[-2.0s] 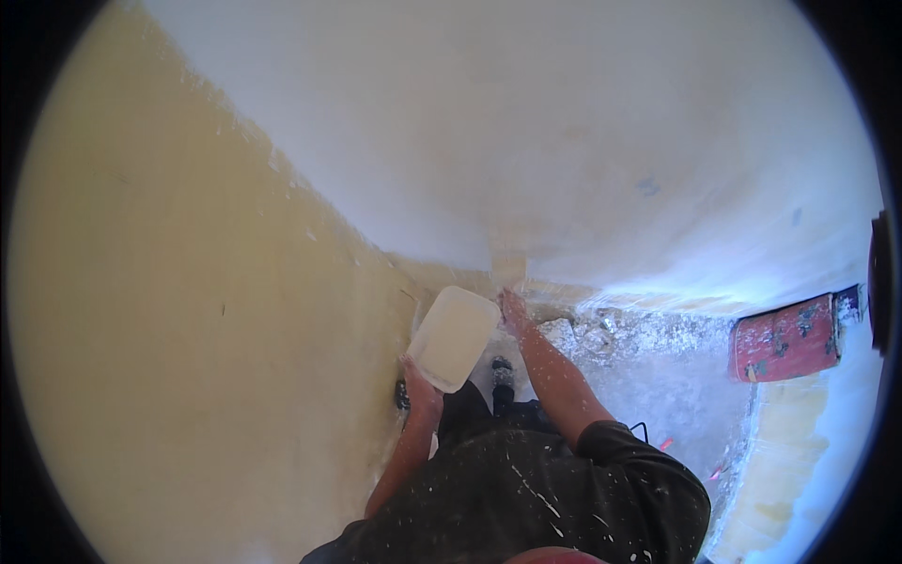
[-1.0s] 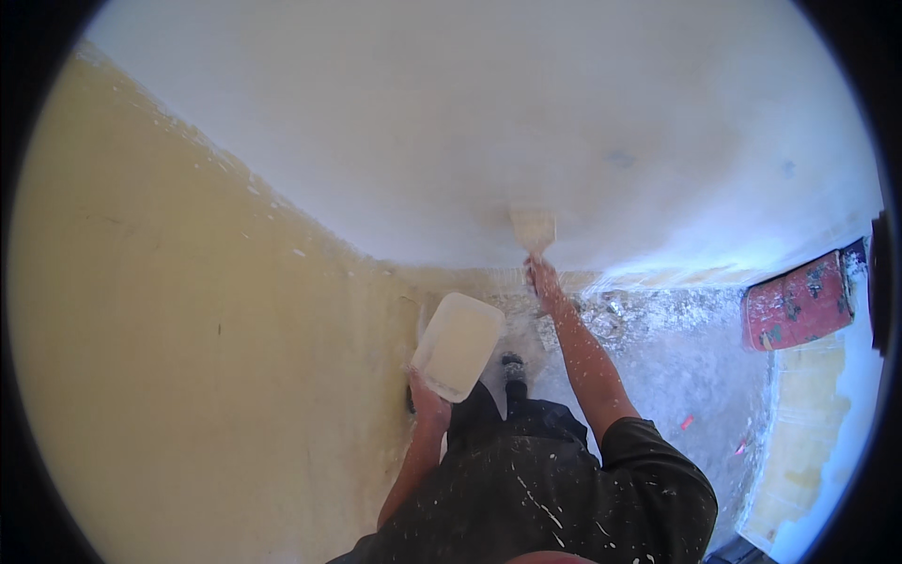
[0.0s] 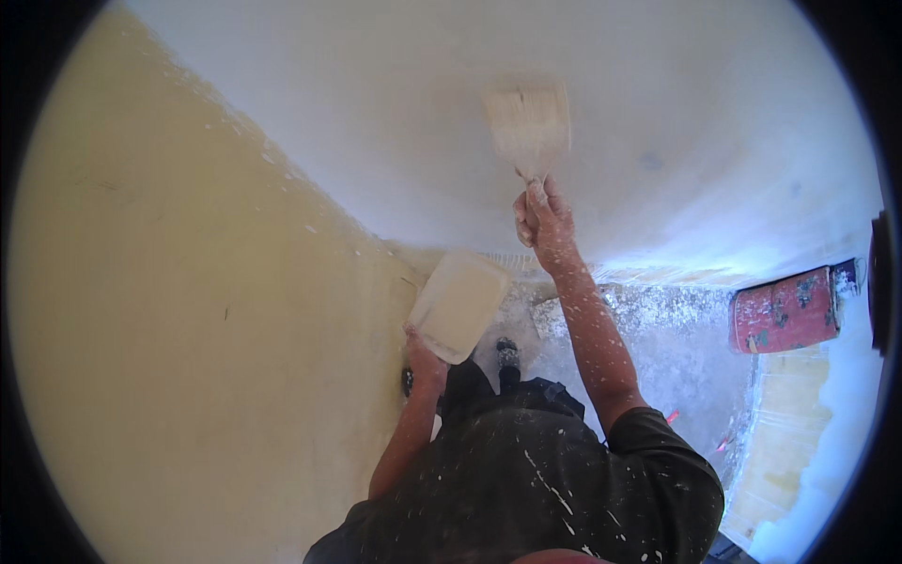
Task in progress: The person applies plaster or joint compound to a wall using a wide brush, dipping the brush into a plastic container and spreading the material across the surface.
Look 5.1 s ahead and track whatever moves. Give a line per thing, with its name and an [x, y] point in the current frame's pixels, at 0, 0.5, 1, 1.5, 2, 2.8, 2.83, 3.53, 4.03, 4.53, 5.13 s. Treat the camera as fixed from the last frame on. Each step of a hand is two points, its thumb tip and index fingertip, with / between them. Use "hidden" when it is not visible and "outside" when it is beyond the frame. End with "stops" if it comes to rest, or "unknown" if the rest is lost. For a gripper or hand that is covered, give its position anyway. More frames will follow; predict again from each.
rectangular white plastic container: [458, 306] [429, 333] [458, 318] [479, 316] [464, 310] [444, 268] [441, 267] [419, 244] [406, 243] [401, 254] [396, 261]
wide paint brush: [531, 141] [512, 247] [531, 229] [600, 117] [559, 273] [465, 278] [463, 277] [443, 242] [432, 241] [407, 252] [457, 166]
left hand: [405, 321]/[426, 308] [384, 355]/[403, 340] [406, 337]/[428, 322] [426, 330]/[447, 316] [414, 326]/[435, 314] [398, 280]/[408, 270] [398, 278]/[408, 268] [380, 259]/[392, 247] [373, 256]/[381, 244] [359, 269]/[371, 258] [351, 274]/[370, 263]
right hand: [530, 189]/[520, 186] [506, 266]/[500, 271] [520, 238]/[520, 241] [597, 170]/[574, 166] [552, 295]/[546, 291] [490, 289]/[503, 279] [488, 285]/[504, 277] [457, 242]/[478, 237] [446, 244]/[469, 239] [425, 269]/[444, 260] [451, 202]/[456, 205]

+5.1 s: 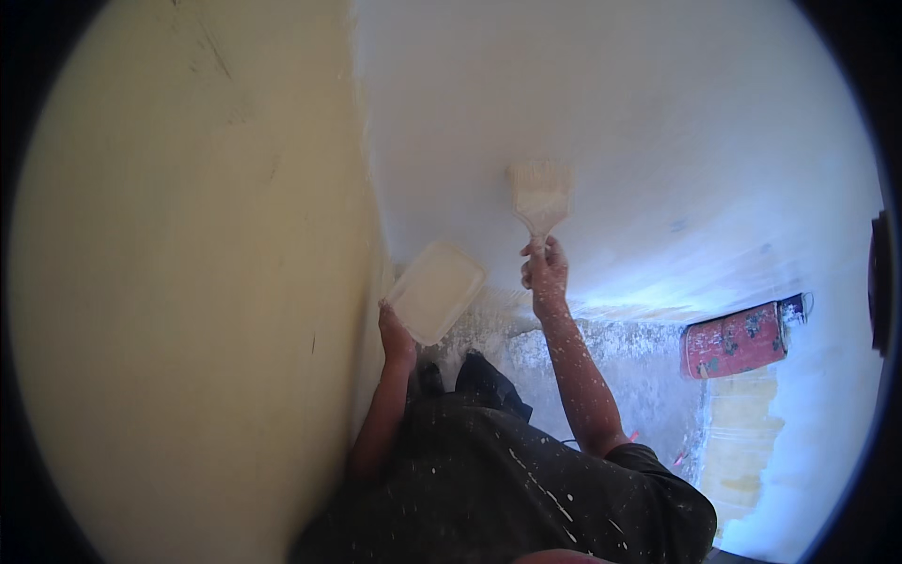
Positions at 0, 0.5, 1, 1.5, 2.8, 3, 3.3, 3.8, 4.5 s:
rectangular white plastic container: [434, 292] [438, 296] [435, 290] [429, 294] [429, 302] [426, 303] [432, 321] [423, 328] [429, 333]
wide paint brush: [540, 204] [528, 194] [534, 194] [492, 283] [495, 282] [490, 307] [478, 302] [434, 288] [483, 294]
left hand: [383, 302]/[400, 291] [387, 305]/[405, 295] [380, 305]/[397, 294] [374, 310]/[390, 296] [372, 316]/[392, 304] [371, 315]/[392, 300] [376, 329]/[396, 317] [370, 333]/[392, 323] [376, 337]/[396, 328]
right hand: [533, 239]/[529, 241] [551, 214]/[530, 206] [534, 232]/[518, 222] [488, 293]/[483, 295] [492, 301]/[485, 304] [489, 318]/[486, 319] [480, 308]/[474, 304] [429, 327]/[427, 315] [458, 333]/[462, 326]

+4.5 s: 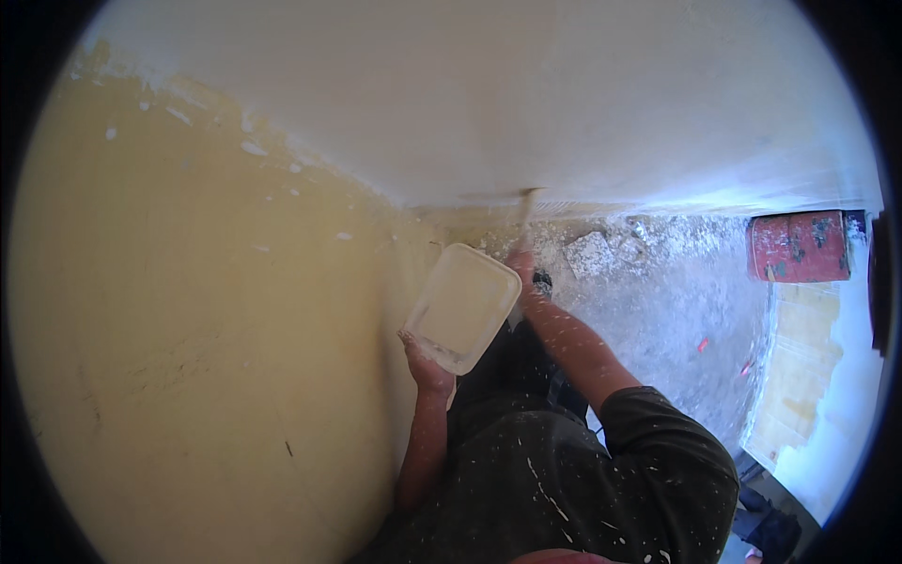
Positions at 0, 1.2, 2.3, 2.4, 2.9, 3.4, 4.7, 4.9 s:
wide paint brush: [527, 214] [495, 213] [513, 206] [523, 217] [551, 201] [545, 203] hidden hidden
right hand: [507, 265]/[510, 254] [494, 246]/[493, 241] [520, 234]/[514, 237] [527, 243]/[527, 248] [554, 228]/[547, 226] [547, 237]/[536, 236] unknown

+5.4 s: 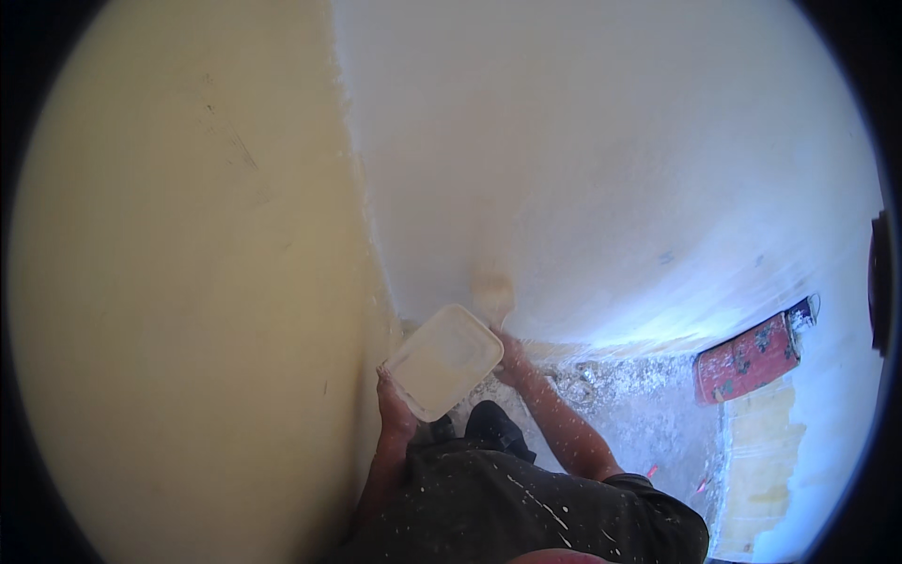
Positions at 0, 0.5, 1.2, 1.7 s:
rectangular white plastic container: [443, 362] [446, 365] [484, 408] [485, 413]
wide paint brush: [493, 300] [528, 105] [479, 310] [551, 158]
left hand: [380, 369]/[406, 356] [382, 367]/[410, 354] [424, 384]/[431, 377] [427, 387]/[437, 381]
right hand: [493, 328]/[484, 331] [559, 136]/[525, 125] [475, 332]/[468, 340] [604, 201]/[578, 185]

